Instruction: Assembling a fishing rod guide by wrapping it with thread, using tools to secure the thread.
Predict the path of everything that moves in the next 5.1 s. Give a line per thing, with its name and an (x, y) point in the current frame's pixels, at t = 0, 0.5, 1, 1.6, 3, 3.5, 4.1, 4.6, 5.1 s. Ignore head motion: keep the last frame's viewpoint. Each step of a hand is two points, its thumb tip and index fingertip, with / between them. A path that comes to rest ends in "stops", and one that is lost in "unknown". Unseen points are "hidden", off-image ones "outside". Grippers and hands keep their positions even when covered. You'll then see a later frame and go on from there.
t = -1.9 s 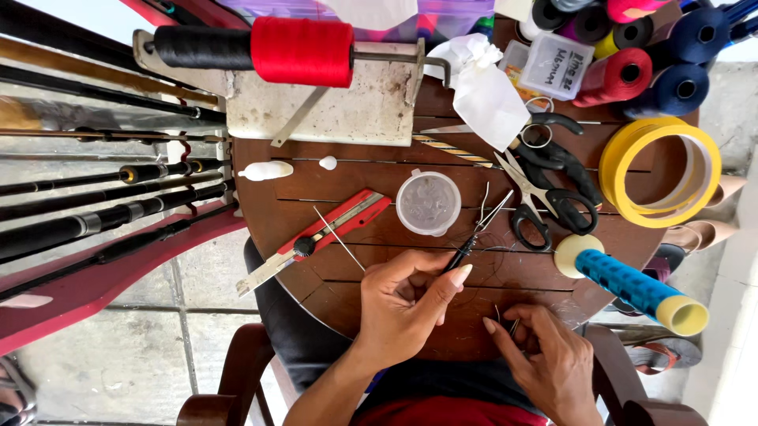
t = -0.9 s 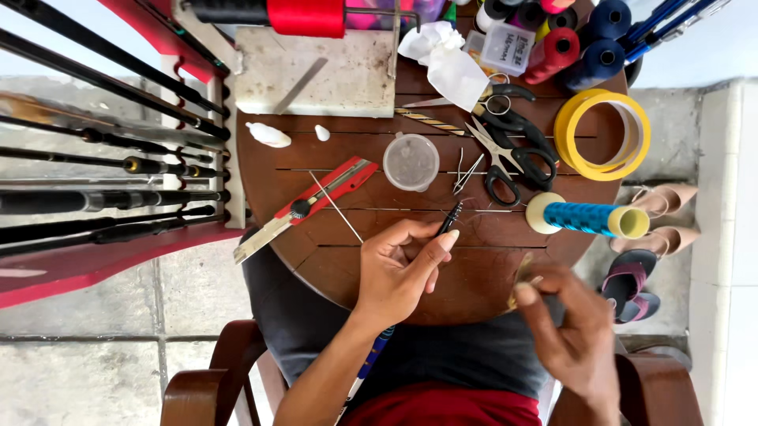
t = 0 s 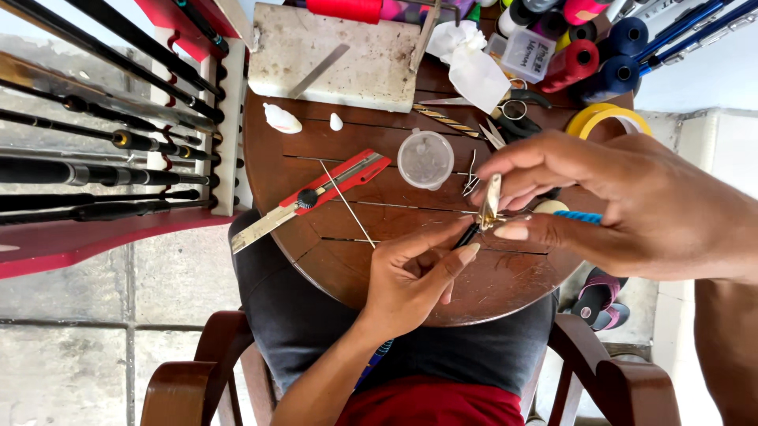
black and blue fishing rod section: (467, 237) (463, 240) (462, 244) (462, 246) (453, 231) (455, 236) (478, 258) (470, 247) (466, 248)
metal nail clipper: (490, 206) (488, 228) (487, 237) (490, 241) (492, 282) stops
left hand: (473, 256)/(472, 220) (467, 260)/(467, 229) (467, 265)/(467, 232) (467, 267)/(469, 232) (456, 251)/(440, 212) (455, 256)/(441, 218) (474, 279)/(479, 253) (468, 269)/(468, 237) (461, 269)/(464, 238)
right hand: (514, 236)/(482, 175) (514, 258)/(482, 206) (512, 262)/(477, 217) (515, 261)/(480, 224) (548, 412)/(539, 380) outside (523, 284)/(519, 222) (531, 277)/(519, 274) (526, 271)/(530, 280)

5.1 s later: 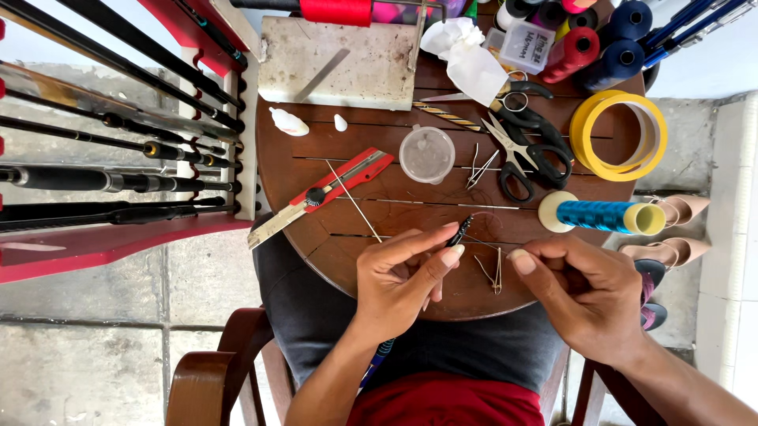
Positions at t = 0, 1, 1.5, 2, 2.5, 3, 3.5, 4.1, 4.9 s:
black and blue fishing rod section: (457, 235) (458, 246) (462, 244) (462, 256) (469, 258) (467, 254) (469, 260) (472, 258) (464, 260)
left hand: (454, 256)/(454, 226) (456, 264)/(451, 258) (454, 261)/(456, 259) (469, 274)/(453, 261) (467, 277)/(457, 268) (471, 274)/(455, 260) (467, 280)/(456, 269) (460, 276)/(462, 268) (474, 288)/(461, 260)
right hand: (519, 258)/(524, 267) (519, 262)/(524, 274) (517, 267)/(522, 276) (518, 270)/(521, 275) (520, 276)/(522, 278) (526, 278)/(528, 279) (523, 279)/(523, 277) (518, 282)/(516, 277) (524, 270)/(527, 272)

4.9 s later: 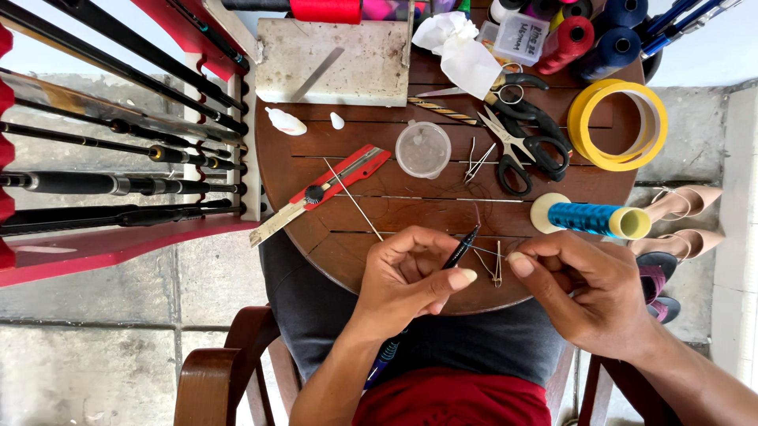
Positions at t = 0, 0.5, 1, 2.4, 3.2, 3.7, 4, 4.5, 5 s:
black and blue fishing rod section: (458, 252) (470, 249) (465, 252) (476, 250) (484, 251) (480, 256) (479, 250) (466, 238) (453, 229)
left hand: (468, 279)/(455, 252) (462, 264)/(463, 260) (475, 278)/(466, 252) (475, 273)/(474, 248) (490, 269)/(488, 257) (505, 269)/(502, 261) (501, 257)/(497, 261) (489, 241)/(483, 247) (473, 233)/(469, 243)
right hand: (518, 260)/(521, 262) (513, 266)/(512, 262) (516, 262)/(515, 258) (515, 262)/(511, 259) (518, 263)/(523, 252) (513, 268)/(518, 255) (513, 263)/(516, 248) (522, 274)/(531, 229) (584, 240)/(596, 209)

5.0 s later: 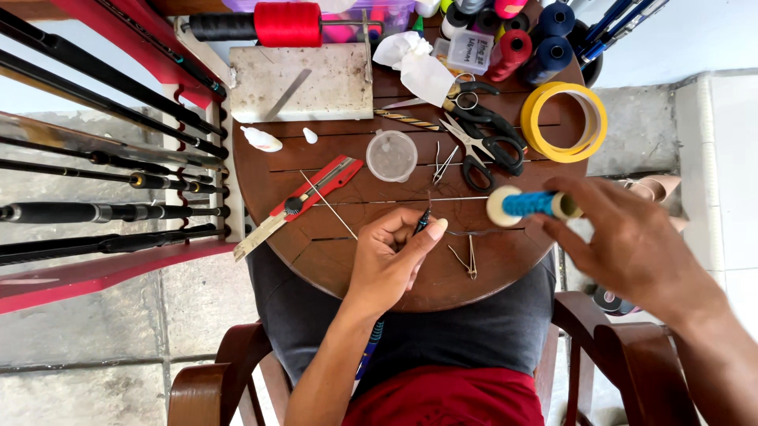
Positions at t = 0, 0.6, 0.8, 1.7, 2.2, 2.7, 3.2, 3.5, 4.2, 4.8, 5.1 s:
black and blue fishing rod section: (422, 224) (418, 224) (422, 225) (437, 228) (429, 225) (369, 220) (357, 233) (376, 244) (383, 214) (410, 204) (348, 315)
thin wooden stick: (329, 205) (329, 205) (329, 205) (329, 205) (329, 205) (329, 205) (329, 205) (329, 205) (329, 205) (305, 183) (279, 175)
metallic blue thread spool: (532, 205) (559, 198) (556, 201) (547, 209) stops
left hand: (439, 226)/(437, 235) (437, 225)/(434, 233) (440, 227)/(437, 238) (454, 231)/(454, 239) (448, 226)/(445, 234) (388, 224)/(388, 224) (378, 235)/(378, 237) (397, 250)/(396, 243) (400, 213)/(402, 218) (400, 208)/(395, 216) (407, 214)/(398, 224)
right hand: (539, 224)/(545, 195) (575, 215)/(575, 176) (566, 220)/(563, 173) (581, 163)/(587, 139) (609, 150)/(614, 165) (681, 243)/(699, 203) (463, 290)/(485, 270) (462, 271)/(470, 257) (343, 260)/(346, 245) (331, 217)/(343, 206) (286, 175)/(287, 175)

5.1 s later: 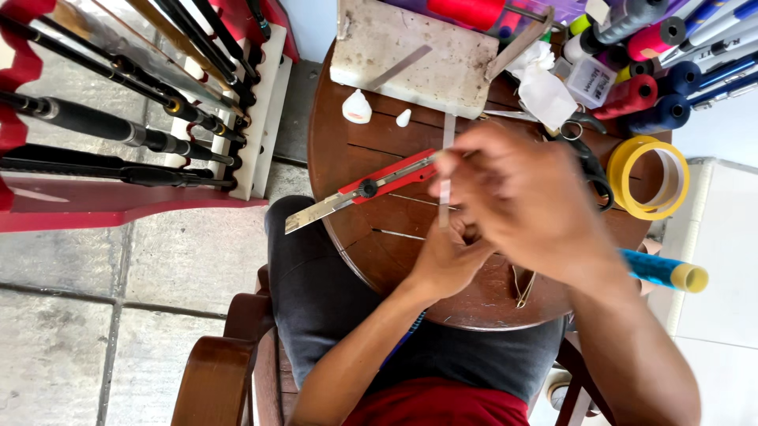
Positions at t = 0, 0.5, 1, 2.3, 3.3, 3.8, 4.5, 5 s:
black and blue fishing rod section: (415, 324) (456, 207) (455, 208) (480, 237) (483, 240) (483, 238) (469, 230) (476, 231)
thin wooden stick: (447, 172) (560, 184) (551, 222) (558, 283) (562, 283) (568, 284) (549, 225) (562, 235)
left hand: (504, 235)/(495, 244) (474, 209)/(470, 219) (472, 214)/(470, 213) (501, 241)/(497, 243) (504, 243)/(499, 244) (504, 242)/(500, 243) (489, 233)/(487, 230) (498, 235)/(494, 238)
right hand: (442, 170)/(441, 171) (572, 206)/(572, 211) (548, 220)/(549, 219) (555, 289)/(568, 287) (560, 286)/(571, 285) (566, 289)/(579, 288) (544, 220)/(544, 218) (555, 234)/(564, 236)

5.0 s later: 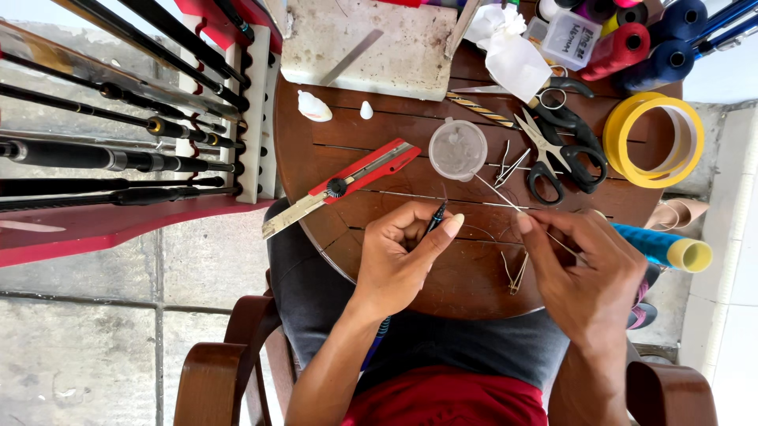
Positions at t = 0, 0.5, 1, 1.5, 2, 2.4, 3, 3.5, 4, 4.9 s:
black and blue fishing rod section: (435, 221) (443, 235) (463, 230) (464, 237) (465, 238) (464, 236) (475, 234) (471, 232) (499, 241) (517, 266)
metal nail clipper: (515, 273) (515, 273) (515, 273) (515, 273) (515, 273) (515, 273) (515, 273) (515, 273) (538, 275) (677, 363)
thin wooden stick: (526, 217) (560, 257) (548, 286) (544, 285) (542, 284) (551, 284) (418, 212) (386, 183) (400, 193) (400, 193)
left hand: (456, 224)/(454, 226) (473, 238)/(454, 251) (470, 247)/(468, 244) (478, 256)/(461, 244) (480, 258)/(461, 245) (479, 255)/(460, 244) (474, 255)/(480, 237) (475, 255)/(478, 240) (509, 257)/(507, 233) (540, 285)/(543, 289)
right hand: (522, 216)/(533, 217) (562, 258)/(576, 260) (550, 285)/(565, 284) (543, 282)/(562, 281) (540, 280)/(559, 281) (553, 280)/(567, 282) (444, 248)/(454, 258) (413, 225)/(425, 224) (505, 272)/(536, 256) (646, 358)/(653, 325)

